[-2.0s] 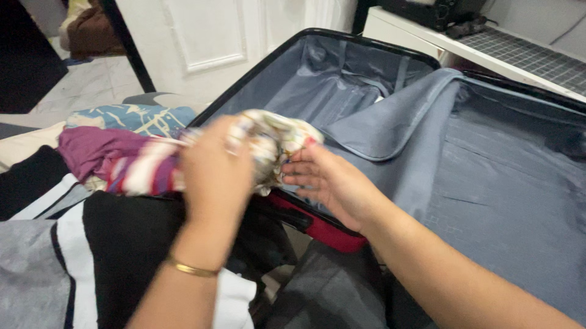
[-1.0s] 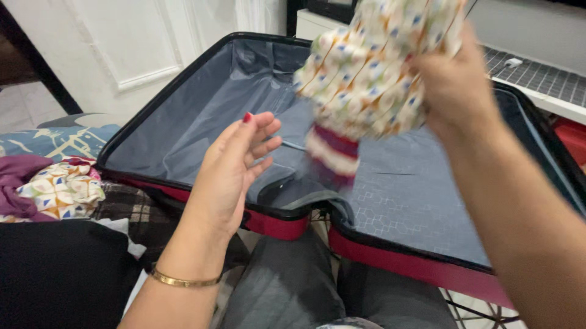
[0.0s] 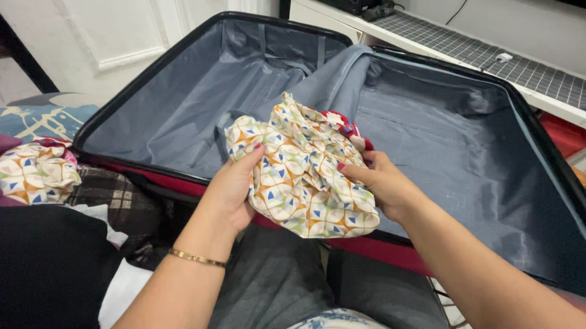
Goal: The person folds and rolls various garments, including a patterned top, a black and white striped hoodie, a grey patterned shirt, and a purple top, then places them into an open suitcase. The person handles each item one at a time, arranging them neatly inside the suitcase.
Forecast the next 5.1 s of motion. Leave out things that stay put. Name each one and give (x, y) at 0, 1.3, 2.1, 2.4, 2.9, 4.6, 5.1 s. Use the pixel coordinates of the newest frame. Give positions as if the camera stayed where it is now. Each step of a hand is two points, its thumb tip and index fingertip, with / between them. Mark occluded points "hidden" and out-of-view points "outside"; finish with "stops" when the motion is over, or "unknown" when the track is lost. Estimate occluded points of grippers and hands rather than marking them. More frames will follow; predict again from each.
cream patterned top with red striped trim: (302, 172) (309, 174) (305, 104) (308, 138) (313, 190) (429, 119) (483, 106)
left hand: (263, 146)/(279, 139) (242, 193)/(211, 158) (222, 24)/(250, 29) (241, 42)/(256, 63) (286, 171)/(283, 148) (414, 47)/(408, 43) (411, 40)/(409, 22)
right hand: (344, 168)/(355, 158) (380, 198)/(384, 182) (404, 44)/(403, 46) (394, 51)/(401, 43) (340, 161)/(344, 133) (573, 8)/outside outside

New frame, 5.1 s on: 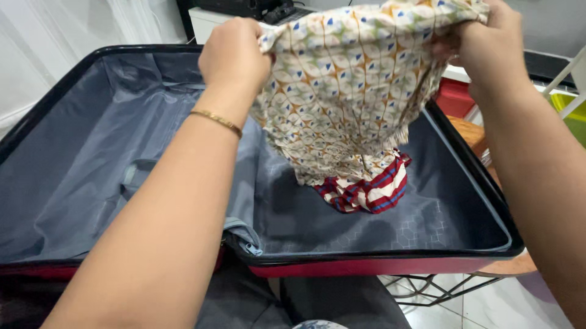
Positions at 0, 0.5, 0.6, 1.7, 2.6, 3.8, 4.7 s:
cream patterned top with red striped trim: (353, 101) (364, 119) (362, 120) (337, 174) (334, 150) (336, 187) (335, 182)
left hand: (271, 55)/(263, 39) (290, 0)/outside (293, 27)/(295, 3) (306, 195)/(310, 193) (312, 186)/(310, 161) (301, 230)/(312, 222) (305, 196)/(302, 188)
right hand: (455, 26)/(444, 19) outside/(464, 4) (457, 19)/(445, 20) (396, 221)/(393, 213) (353, 120)/(352, 107) (400, 210)/(392, 209) (369, 203)/(351, 201)

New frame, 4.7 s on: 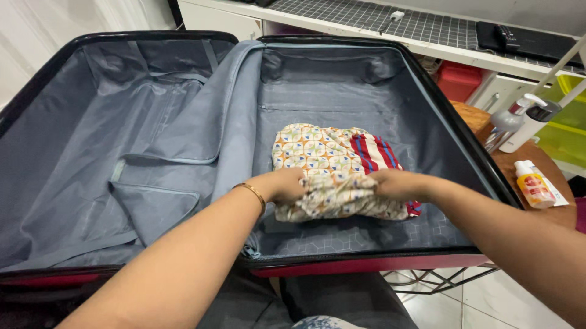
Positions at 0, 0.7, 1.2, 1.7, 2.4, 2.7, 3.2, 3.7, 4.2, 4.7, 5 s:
cream patterned top with red striped trim: (339, 174) (340, 166) (340, 168) (344, 180) (328, 204) (337, 229) (334, 243) (336, 248) stops
left hand: (307, 190)/(303, 180) (311, 201)/(320, 185) (313, 191)/(308, 178) (319, 176)/(315, 169) (292, 205)/(291, 199) (295, 205)/(300, 190) (305, 232)/(297, 232) (312, 235)/(296, 235) (303, 239)/(295, 233) (304, 223)/(298, 213) (220, 235)/(204, 197)
right hand: (375, 196)/(356, 194) (372, 179)/(374, 161) (359, 188)/(351, 179) (363, 187)/(367, 179) (344, 210)/(337, 202) (339, 222)/(328, 227) (338, 239)/(343, 233) (338, 235)/(342, 245) (334, 232)/(324, 223) (330, 227)/(315, 220) (234, 202)/(231, 188)

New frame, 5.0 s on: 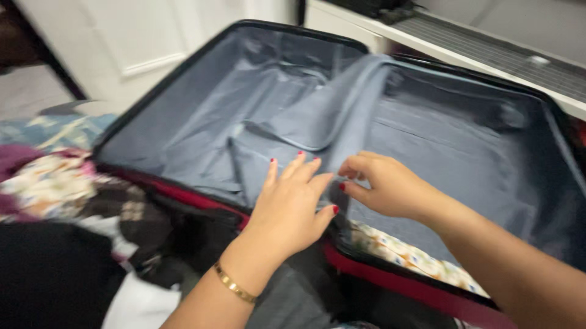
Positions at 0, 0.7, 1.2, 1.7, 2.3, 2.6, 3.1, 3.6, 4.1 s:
black, grey and white striped hoodie: (73, 274) (73, 274) outside outside (268, 184) (400, 176) (451, 151) (417, 170) (407, 178)
left hand: (331, 210)/(327, 174) (64, 224)/(15, 185) outside (54, 183)/(20, 162) (208, 192)/(189, 138) (294, 228)/(283, 183) (340, 125)/(339, 101) (299, 139)/(301, 114) (327, 152)/(357, 115)
right hand: (345, 188)/(343, 175) (107, 212)/(103, 198) outside/(0, 268) (72, 212)/(59, 187) (378, 87)/(379, 54) (523, 93)/(531, 77) (573, 127)/(585, 107) (545, 219)/(515, 204) (481, 206)/(458, 177)

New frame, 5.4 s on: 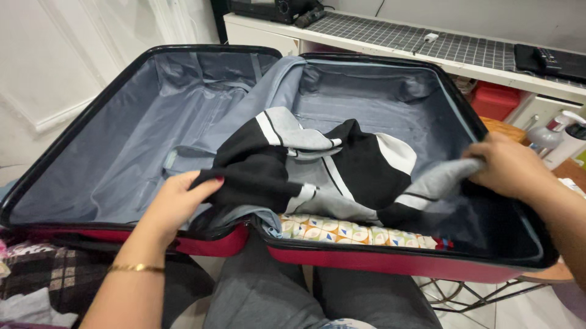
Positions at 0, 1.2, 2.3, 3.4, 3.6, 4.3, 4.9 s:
left hand: (220, 183)/(225, 187) (230, 163)/(219, 137) (339, 167)/(307, 118) (218, 157)/(202, 139) (253, 150)/(248, 131) (307, 148)/(295, 112) (267, 107)/(267, 109)
right hand: (474, 176)/(468, 160) (414, 183)/(414, 183) (339, 121)/(333, 111) (370, 186)/(364, 185) (356, 174)/(345, 173) (340, 128)/(326, 117) (368, 121)/(375, 102)

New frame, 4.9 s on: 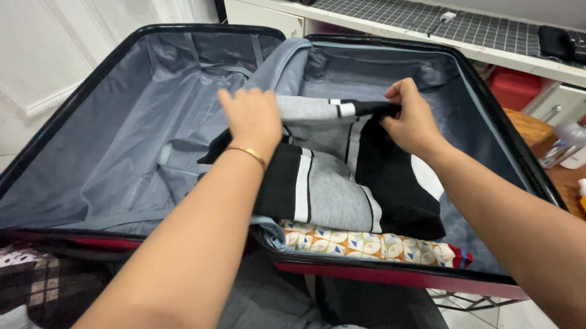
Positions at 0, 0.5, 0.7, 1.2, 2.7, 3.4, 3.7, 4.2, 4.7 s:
black, grey and white striped hoodie: (330, 169) (319, 167) (317, 177) (318, 179) (276, 172) (347, 144) (370, 168) (371, 167) (358, 173)
left hand: (267, 100)/(267, 102) (243, 109)/(253, 107) (245, 168)/(263, 163) (225, 184)/(247, 153) (268, 188)/(260, 161) (265, 168)/(256, 147) (279, 179)/(274, 160) (292, 184)/(285, 165) (321, 187)/(318, 179)
right hand: (382, 117)/(391, 95) (403, 131)/(403, 117) (409, 184)/(393, 168) (405, 191)/(434, 203) (332, 112)/(334, 119) (390, 136)/(389, 133) (407, 159)/(429, 141) (356, 199)/(365, 170) (376, 188)/(358, 183)

